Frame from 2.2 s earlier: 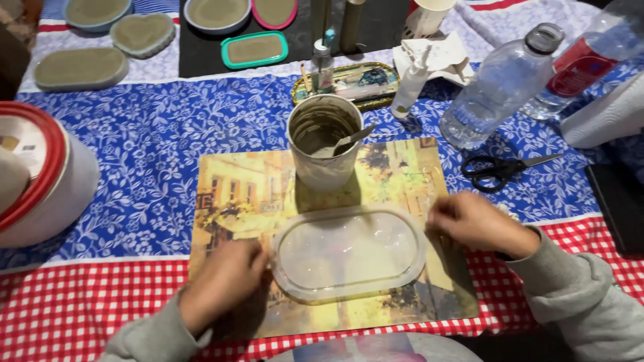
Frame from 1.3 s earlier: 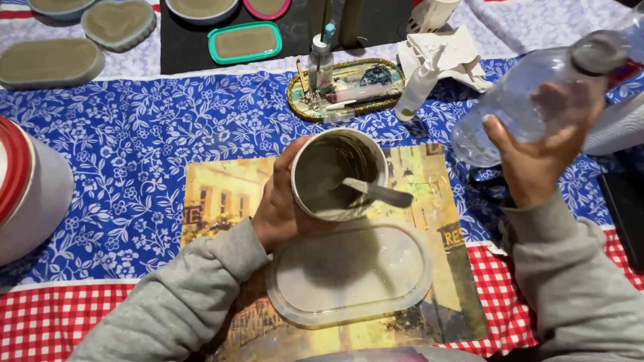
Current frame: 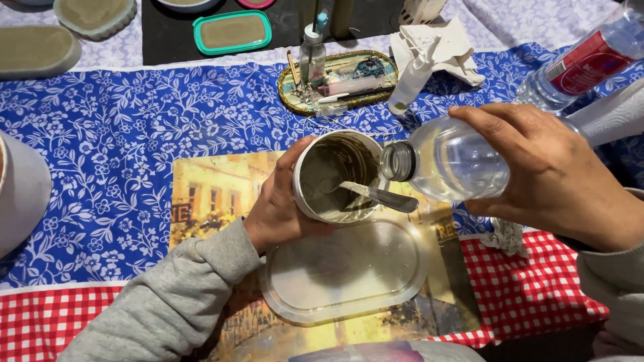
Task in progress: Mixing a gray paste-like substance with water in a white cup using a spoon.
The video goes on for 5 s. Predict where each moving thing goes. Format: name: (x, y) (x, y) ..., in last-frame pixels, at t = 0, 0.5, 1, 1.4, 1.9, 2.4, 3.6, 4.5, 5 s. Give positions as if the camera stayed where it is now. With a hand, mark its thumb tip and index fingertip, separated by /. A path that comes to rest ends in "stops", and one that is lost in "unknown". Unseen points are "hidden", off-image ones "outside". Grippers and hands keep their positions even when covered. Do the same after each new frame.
clear water bottle with black neck ring: (465, 158) (466, 161) (465, 159) (464, 162) (463, 161) (457, 136) (456, 145) (451, 130) (435, 130)
right hand: (471, 211)/(455, 110) (476, 208)/(452, 114) (476, 206)/(451, 112) (473, 208)/(443, 116) (476, 206)/(447, 114) (450, 189)/(453, 85) (463, 199)/(455, 92) (453, 178)/(433, 84) (440, 186)/(434, 82)

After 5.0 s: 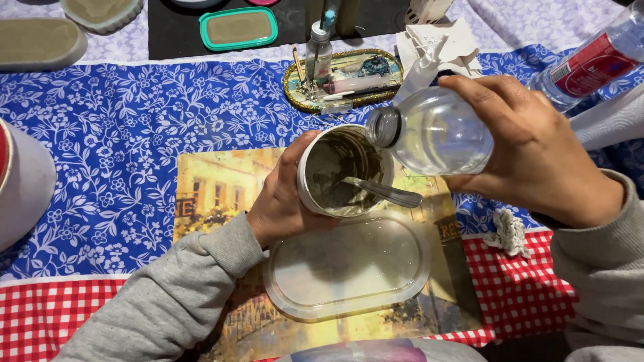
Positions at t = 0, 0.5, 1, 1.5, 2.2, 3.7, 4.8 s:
white cup of gray paste: (345, 171) (341, 190) (271, 223) (224, 208) (245, 217) (349, 287) (355, 291)
metal spoon: (380, 190) (386, 217) (328, 234) (285, 210) (304, 225) (364, 319) (358, 321)
clear water bottle with black neck ring: (448, 131) (506, 98) (492, 99) stops
translucent oval tray mold: (346, 266) (346, 266) (346, 266) (346, 266) (336, 191) (340, 207) (340, 207)
left hand: (348, 224)/(313, 138) (343, 207)/(293, 151) (289, 240)/(217, 194) (272, 235)/(220, 174) (275, 239)/(226, 177) (353, 331)/(305, 261) (365, 327)/(317, 262)
right hand: (448, 187)/(446, 82) (474, 132)/(531, 59) (462, 121)/(523, 79) (398, 186)/(393, 176) (347, 148)/(347, 144) (387, 343)/(371, 329) (389, 331)/(369, 328)

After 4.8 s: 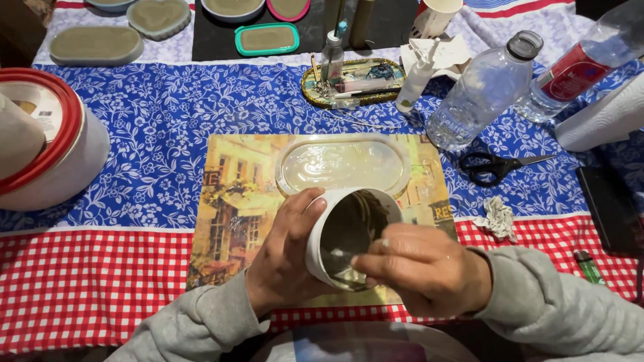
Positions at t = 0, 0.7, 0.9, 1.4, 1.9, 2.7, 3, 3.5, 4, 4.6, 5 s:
metal spoon: (352, 257) (368, 224) (376, 231) (374, 245) (371, 236) (360, 256) (361, 236) (358, 262) (368, 229) (365, 256) (364, 227)
left hand: (360, 278)/(321, 202) (352, 276)/(321, 202) (354, 282)/(326, 203) (348, 276)/(333, 203) (346, 283)/(330, 201) (349, 289)/(336, 214) (352, 279)/(319, 208) (348, 283)/(322, 201) (347, 290)/(330, 206) (354, 297)/(339, 211) (348, 293)/(324, 202)
right hand: (379, 270)/(361, 260) (395, 240)/(377, 225) (394, 238)/(385, 229) (392, 239)/(379, 249) (381, 258)/(368, 241) (367, 251)/(377, 270) (373, 242)/(387, 245) (386, 265)/(387, 251) (396, 246)/(398, 232) (373, 251)/(396, 270) (402, 249)/(393, 236)

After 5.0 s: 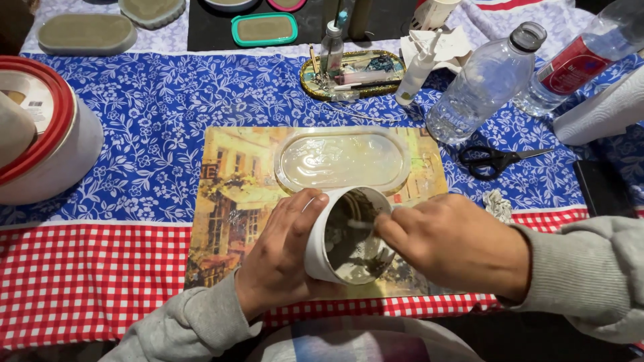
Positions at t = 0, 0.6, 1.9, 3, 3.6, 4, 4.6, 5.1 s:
white cup of gray paste: (350, 234) (352, 235) (347, 229) (350, 243) (345, 239) (333, 246) (340, 241) (348, 234)
metal spoon: (363, 224) (366, 217) (361, 243) (369, 244) (365, 237) (371, 249) (374, 244) (380, 243)
clear water bottle with black neck ring: (483, 85) (483, 85) (483, 85) (483, 85) (483, 85) (483, 85) (486, 77) (464, 137)
left hand: (347, 291)/(323, 200) (346, 287)/(327, 200) (345, 279)/(333, 198) (348, 295)/(337, 203) (336, 289)/(320, 205) (340, 299)/(294, 213) (347, 292)/(292, 210) (342, 288)/(314, 193)
right hand: (402, 246)/(393, 234) (408, 250)/(396, 229) (368, 236)/(381, 260) (385, 248)/(392, 247) (383, 240)/(402, 246) (513, 156)/(513, 158) (449, 101)/(530, 64) (447, 180)/(500, 86)

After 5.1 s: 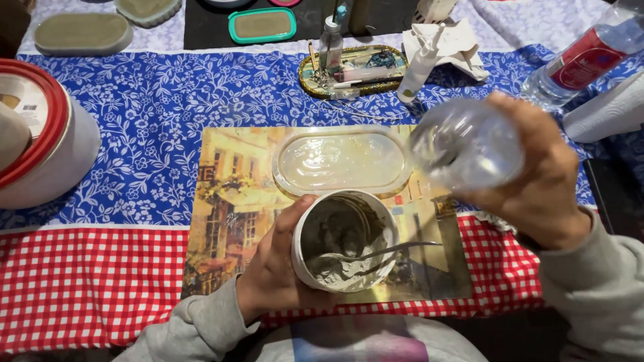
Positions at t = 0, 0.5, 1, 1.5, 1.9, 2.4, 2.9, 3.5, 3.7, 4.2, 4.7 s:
white cup of gray paste: (345, 241) (345, 240) (345, 241) (346, 242) (328, 262) (283, 247) (237, 254) (224, 265) (289, 248) (345, 221) (335, 224)
metal spoon: (378, 251) (377, 252) (376, 251) (377, 253) (373, 266) (324, 244) (287, 241) (269, 252) (324, 244) (371, 243) (353, 210)
clear water bottle with black neck ring: (467, 144) (474, 177) (479, 169) (443, 176) (506, 97) (507, 82) (514, 75) stops
translucent oval tray mold: (342, 161) (342, 161) (342, 161) (342, 161) (342, 161) (342, 161) (342, 161) (245, 147) stops
left hand: (340, 297)/(310, 200) (343, 295)/(311, 198) (344, 294)/(310, 198) (347, 291)/(309, 201) (328, 277)/(278, 223) (294, 266)/(262, 203) (286, 314)/(253, 259) (305, 321)/(250, 246) (308, 293)/(255, 219) (343, 271)/(314, 184) (337, 255)/(304, 192)
right hand: (450, 186)/(507, 87) (439, 209)/(449, 147) (458, 189)/(447, 143) (420, 219)/(447, 126) (465, 132)/(517, 70) (474, 101)/(531, 64) (447, 152)/(439, 156) (326, 155)/(315, 162) (357, 146)/(344, 149) (373, 261)/(372, 241) (386, 237)/(364, 209)

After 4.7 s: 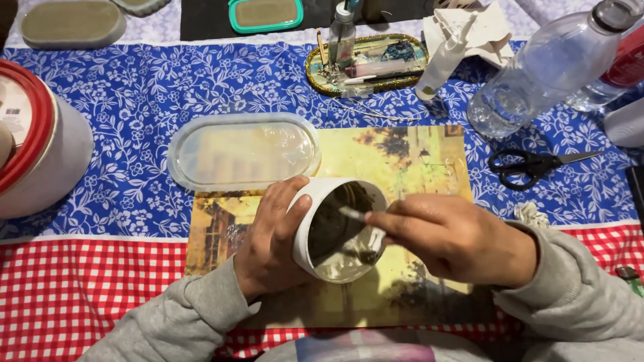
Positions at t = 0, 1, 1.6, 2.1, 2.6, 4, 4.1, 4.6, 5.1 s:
white cup of gray paste: (339, 229) (344, 230) (344, 231) (343, 231) (345, 230) (348, 229) (348, 230) (351, 238) (351, 235)
metal spoon: (357, 215) (368, 214) (366, 237) (367, 237) (365, 220) (349, 241) (354, 251) (372, 217) (369, 229)
left hand: (342, 259)/(304, 199) (345, 266)/(315, 200) (347, 270)/(316, 200) (347, 268)/(315, 201) (347, 268)/(314, 199) (345, 277)/(316, 197) (346, 274)/(316, 196) (351, 271)/(325, 207) (350, 277)/(323, 202)
right hand: (393, 244)/(370, 215) (379, 226)/(378, 221) (393, 237)/(397, 238) (389, 242)/(383, 241) (391, 233)/(384, 222) (378, 259)/(359, 243) (385, 267)/(368, 252) (391, 236)/(384, 223) (381, 222)/(377, 224)

